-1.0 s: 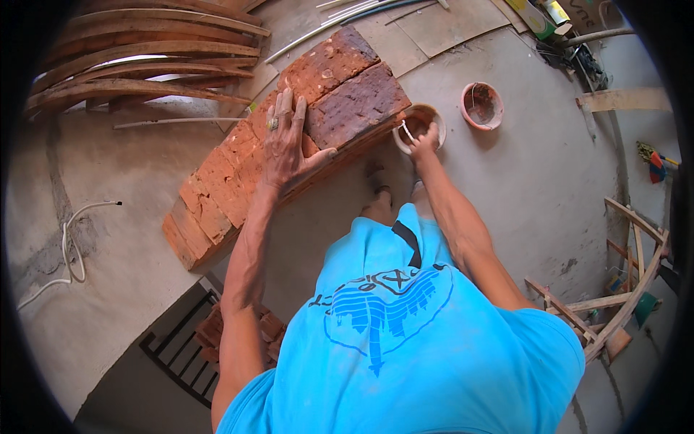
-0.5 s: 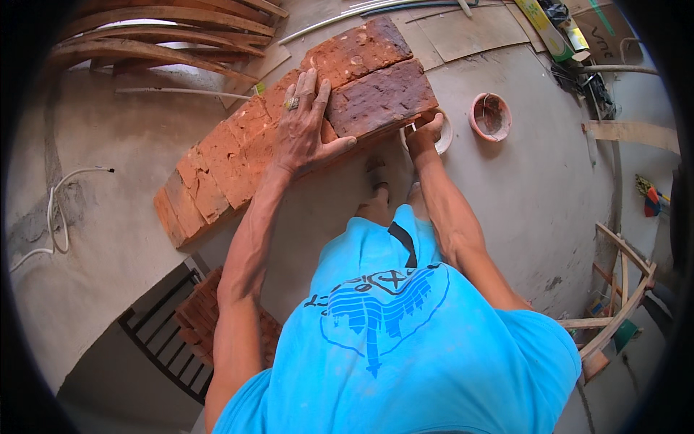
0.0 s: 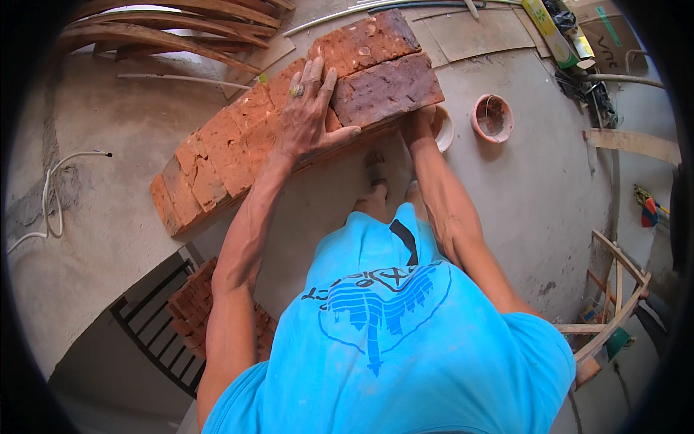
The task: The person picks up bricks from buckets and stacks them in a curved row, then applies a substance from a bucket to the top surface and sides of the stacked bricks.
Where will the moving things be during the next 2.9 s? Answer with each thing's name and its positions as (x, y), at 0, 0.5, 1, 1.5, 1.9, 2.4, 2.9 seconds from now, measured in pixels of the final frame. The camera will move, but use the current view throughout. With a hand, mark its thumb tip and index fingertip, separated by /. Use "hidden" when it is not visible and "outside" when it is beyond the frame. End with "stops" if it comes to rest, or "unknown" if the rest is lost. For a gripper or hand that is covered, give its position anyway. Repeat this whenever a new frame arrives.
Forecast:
left hand: (357, 128)/(333, 69) (359, 127)/(334, 69) (360, 121)/(337, 65) (335, 149)/(309, 118) (340, 271)/(331, 262) (355, 273)/(345, 266) (358, 265)/(350, 259)
right hand: (430, 91)/(415, 88) (425, 89)/(411, 90) (433, 125)/(427, 127) (477, 246)/(475, 245) (469, 256)/(467, 256) (484, 224)/(481, 217) (476, 231)/(474, 227)

